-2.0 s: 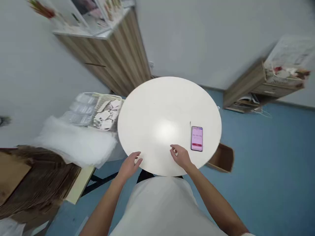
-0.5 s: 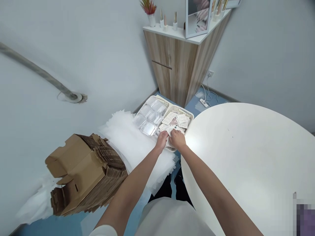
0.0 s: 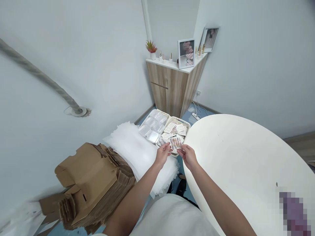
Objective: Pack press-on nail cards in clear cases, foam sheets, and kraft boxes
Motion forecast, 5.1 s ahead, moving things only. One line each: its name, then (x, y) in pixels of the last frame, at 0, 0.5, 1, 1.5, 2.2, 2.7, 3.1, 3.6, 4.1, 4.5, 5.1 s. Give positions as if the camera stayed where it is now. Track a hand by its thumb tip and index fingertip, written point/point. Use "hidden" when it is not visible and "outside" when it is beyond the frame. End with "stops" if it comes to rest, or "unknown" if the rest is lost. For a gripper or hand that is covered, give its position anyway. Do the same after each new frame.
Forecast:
press-on nail card with pink-brown nails: (175, 143) (190, 159) (247, 203) outside (257, 216) (217, 178) (206, 169) (196, 163) (194, 160) (194, 160) (196, 155)
left hand: (170, 147)/(170, 145) (183, 159)/(184, 157) (239, 199)/(236, 195) (274, 228)/(269, 223) (249, 201)/(246, 197) (212, 179)/(210, 178) (204, 176)/(202, 164) (192, 168)/(191, 160) (189, 165)/(189, 158) (189, 166)/(189, 158) (191, 162)/(192, 154)
right hand: (181, 146)/(181, 147) (196, 167)/(196, 170) (258, 222)/(253, 214) (283, 231)/(267, 209) (271, 220)/(259, 209) (225, 185)/(220, 182) (213, 170)/(211, 166) (199, 170)/(200, 161) (196, 168)/(197, 158) (196, 169)/(199, 161) (197, 165)/(200, 157)

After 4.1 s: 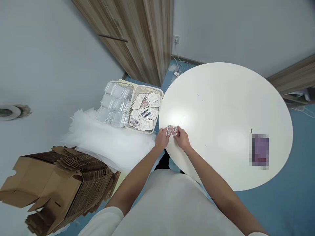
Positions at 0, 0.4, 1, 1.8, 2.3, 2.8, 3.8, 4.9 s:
press-on nail card with pink-brown nails: (172, 130) (172, 130) (173, 125) stops
clear hinged plastic case: (120, 119) (120, 119) (120, 119) (120, 119) (120, 119) (120, 119) (117, 121) (113, 150)
left hand: (168, 136)/(168, 129) (168, 138)/(168, 130) (169, 134)/(169, 125) (166, 139)/(167, 131) (158, 168)/(157, 160) (126, 173)/(126, 165) (109, 126)/(109, 124) (98, 161)/(101, 155)
right hand: (176, 137)/(176, 127) (175, 139)/(178, 130) (175, 135)/(179, 125) (179, 139)/(181, 131) (183, 155)/(181, 151) (151, 154)/(151, 149) (121, 121)/(125, 114) (114, 156)/(122, 144)

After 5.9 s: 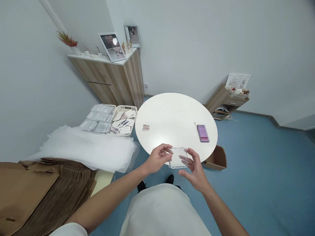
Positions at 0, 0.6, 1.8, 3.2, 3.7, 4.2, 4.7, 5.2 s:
clear hinged plastic case: (178, 157) (191, 146) (192, 136) (188, 136) (187, 133) (187, 132) (184, 132) (184, 134)
left hand: (173, 155)/(173, 149) (193, 158)/(186, 135) (194, 141)/(188, 131) (184, 139)/(182, 139) (185, 140)/(183, 140) (185, 141)/(183, 140) (183, 141)/(181, 140) (182, 141)/(177, 137)
right hand: (181, 171)/(187, 151) (195, 157)/(196, 144) (193, 144)/(192, 134) (195, 132)/(190, 130) (193, 130)/(190, 127) (194, 129)/(190, 130) (194, 139)/(191, 136) (190, 140)/(189, 138)

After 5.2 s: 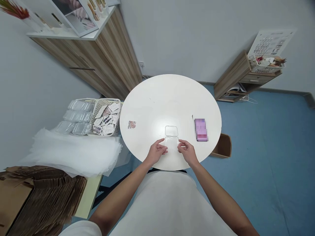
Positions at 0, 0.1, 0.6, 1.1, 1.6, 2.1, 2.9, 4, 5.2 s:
press-on nail card with pink-brown nails: (132, 125) (132, 125) (132, 125) (132, 125) (132, 125) (132, 125) (132, 125) (131, 126) (170, 145)
left hand: (167, 148)/(164, 140) (167, 147)/(165, 140) (166, 145)/(166, 140) (168, 147)/(168, 142) (168, 148)/(166, 140) (161, 152)/(159, 145) (129, 130)/(128, 122) (128, 130)/(129, 122) (167, 152)/(168, 141)
right hand: (178, 146)/(178, 141) (178, 145)/(178, 141) (177, 144)/(177, 140) (175, 145)/(176, 140) (175, 146)/(175, 141) (178, 146)/(177, 141) (138, 132)/(138, 126) (135, 130)/(136, 122) (174, 152)/(174, 141)

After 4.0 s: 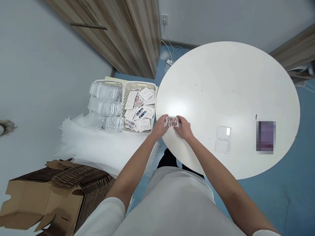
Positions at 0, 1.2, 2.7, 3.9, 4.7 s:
press-on nail card with pink-brown nails: (172, 121) (225, 153) (221, 144) (232, 155) (250, 168)
clear hinged plastic case: (223, 140) (223, 140) (222, 139) (235, 149) (255, 160)
left hand: (168, 126)/(169, 116) (221, 161)/(223, 148) (213, 150)/(210, 139) (227, 157)/(221, 147) (246, 173)/(236, 159)
right hand: (176, 127)/(177, 117) (229, 161)/(230, 148) (231, 150)/(229, 139) (244, 160)/(239, 149) (269, 158)/(257, 146)

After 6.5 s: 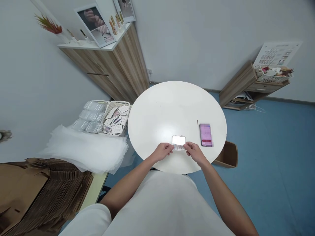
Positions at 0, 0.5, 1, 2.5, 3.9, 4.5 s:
press-on nail card with pink-brown nails: (179, 145) (182, 143) (185, 145) (137, 129) (135, 125) (135, 125)
clear hinged plastic case: (179, 143) (182, 143) (185, 145) (137, 129) (135, 124) (135, 125)
left hand: (174, 146)/(173, 153) (177, 146)/(176, 151) (182, 154)/(179, 137) (135, 135)/(134, 129) (133, 134)/(132, 127) (132, 135)/(130, 128)
right hand: (185, 145)/(183, 148) (187, 145)/(184, 146) (191, 147)/(190, 139) (140, 135)/(144, 126) (137, 131)/(141, 125) (139, 133)/(144, 127)

